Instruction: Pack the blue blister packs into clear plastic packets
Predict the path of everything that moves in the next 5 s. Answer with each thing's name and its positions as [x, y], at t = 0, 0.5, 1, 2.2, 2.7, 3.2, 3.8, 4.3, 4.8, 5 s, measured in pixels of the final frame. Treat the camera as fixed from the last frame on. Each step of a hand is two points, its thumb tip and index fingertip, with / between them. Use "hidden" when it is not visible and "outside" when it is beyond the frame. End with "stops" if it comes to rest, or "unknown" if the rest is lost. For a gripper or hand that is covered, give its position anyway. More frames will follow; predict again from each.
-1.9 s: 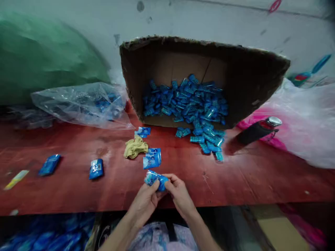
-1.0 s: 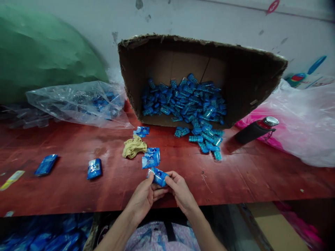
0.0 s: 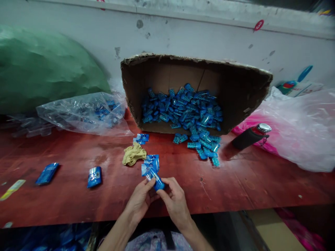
left hand: [156, 178]/[155, 179] [156, 180]/[156, 178] [153, 175]/[154, 175] [156, 178]/[157, 177] [158, 180]/[160, 179] [156, 177]/[162, 180] [155, 177]/[156, 176] [157, 177]/[156, 179] [156, 177]/[158, 181] [157, 178]/[160, 181]
right hand: [160, 190]/[159, 181] [161, 185]/[160, 176] [159, 182]/[159, 175] [161, 188]/[158, 175] [163, 185]/[159, 177] [164, 180]/[163, 175] [164, 180]/[163, 177] [164, 181]/[162, 177] [162, 183]/[160, 176] [162, 183]/[160, 176]

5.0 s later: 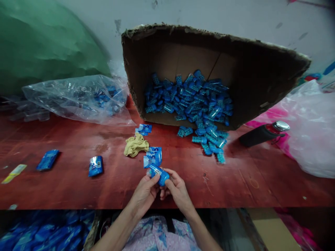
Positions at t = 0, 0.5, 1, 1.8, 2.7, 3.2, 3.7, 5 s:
blue pack in printed wrapper: [159, 174] [159, 176] [158, 174] [156, 175] [144, 175] [98, 146] stops
bunch of blue blister packs: [206, 132] [206, 132] [206, 132] [206, 132] [206, 132] [206, 132] [206, 132] [197, 131]
left hand: [160, 173]/[163, 177] [160, 173]/[162, 177] [161, 175]/[162, 176] [158, 173]/[160, 178] [146, 172]/[147, 169] [136, 159]/[128, 145] [161, 129]/[157, 119] [173, 112]/[167, 109]
right hand: [165, 179]/[162, 170] [165, 178]/[162, 174] [165, 177]/[164, 180] [162, 179]/[162, 175] [159, 185]/[158, 173] [150, 163]/[153, 146] [209, 125]/[210, 119] [214, 118]/[213, 116]

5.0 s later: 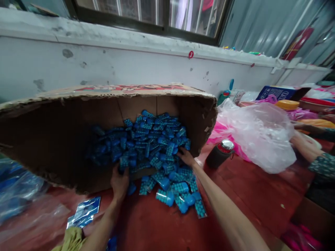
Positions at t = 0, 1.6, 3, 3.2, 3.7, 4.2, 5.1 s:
bunch of blue blister packs: [165, 174] [171, 196] [180, 193] stops
left hand: [128, 166]/[120, 162] [153, 210]/[146, 195] outside outside outside outside outside
right hand: [177, 151]/[175, 149] [169, 191]/[168, 181] outside outside outside outside outside/[135, 246]

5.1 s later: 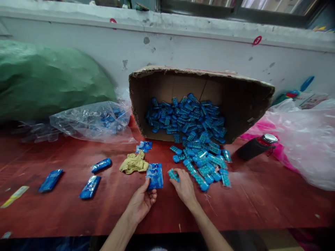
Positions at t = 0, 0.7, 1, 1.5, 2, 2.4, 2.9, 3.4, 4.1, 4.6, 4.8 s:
blue blister pack: [174, 175] [170, 184] [169, 189] [164, 185] [161, 190] stops
blue printed plastic packet: [154, 181] [154, 181] [155, 182] [155, 181] [158, 184] [159, 184] [161, 187] stops
left hand: [151, 179]/[152, 185] [151, 177]/[152, 182] [152, 176]/[153, 181] [156, 178]/[156, 178] [158, 184]/[162, 179] [162, 187]/[164, 184] [165, 187]/[167, 184] [164, 186]/[166, 185] [165, 189]/[168, 185] [163, 186]/[166, 186] [162, 189]/[166, 185]
right hand: [174, 179]/[172, 172] [168, 186]/[165, 178] [166, 187]/[163, 182] [164, 185]/[164, 183] [163, 207]/[161, 171] [164, 208]/[160, 172] [167, 199]/[163, 175] [165, 198]/[163, 176] [166, 203]/[163, 177] [165, 197]/[162, 179] [166, 200]/[163, 178]

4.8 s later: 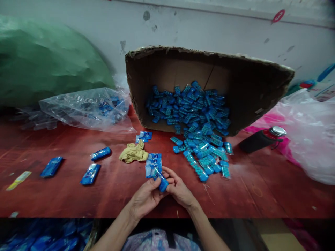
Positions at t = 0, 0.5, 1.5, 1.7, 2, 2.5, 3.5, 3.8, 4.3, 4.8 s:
blue blister pack: [160, 181] [160, 178] [158, 180] [158, 179] [159, 179] [158, 180] [121, 172] [98, 161] stops
blue printed plastic packet: [159, 178] [158, 177] [157, 179] [157, 177] [158, 178] [157, 179] [121, 172] [98, 161] stops
left hand: [161, 178]/[165, 175] [159, 173]/[164, 174] [154, 170]/[155, 173] [157, 173]/[159, 176] [158, 175]/[162, 177] [158, 175]/[159, 176] [125, 172]/[122, 167] [130, 155]/[122, 144] [136, 153]/[133, 146] [147, 175]/[140, 167]
right hand: [165, 189]/[162, 168] [167, 177]/[163, 171] [163, 181]/[163, 175] [163, 182]/[163, 176] [164, 184]/[164, 174] [162, 185]/[163, 172] [157, 184]/[154, 174] [143, 159]/[144, 152] [158, 169]/[156, 166] [158, 170]/[155, 167]

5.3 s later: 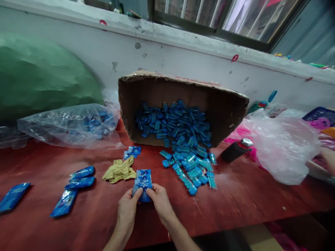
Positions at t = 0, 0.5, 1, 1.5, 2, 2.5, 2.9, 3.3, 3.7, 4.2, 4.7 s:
blue blister pack: hidden hidden [166, 177] [162, 183] [159, 189] [152, 197] [146, 201] [148, 199] stops
left hand: [144, 188]/[144, 187] [145, 187]/[144, 190] [137, 193]/[139, 199] [139, 193]/[141, 197] [138, 191]/[142, 197] [141, 190]/[143, 191] [142, 195]/[147, 187] [147, 195]/[152, 190] [149, 195]/[153, 192] stops
right hand: [146, 189]/[144, 193] [163, 179]/[163, 180] [164, 185]/[163, 175] [164, 181]/[164, 168] [159, 191]/[162, 177] [151, 204]/[153, 193] [152, 208]/[155, 185] [152, 215]/[152, 183] [154, 214]/[151, 182] [155, 213]/[151, 183] [154, 211]/[152, 183]

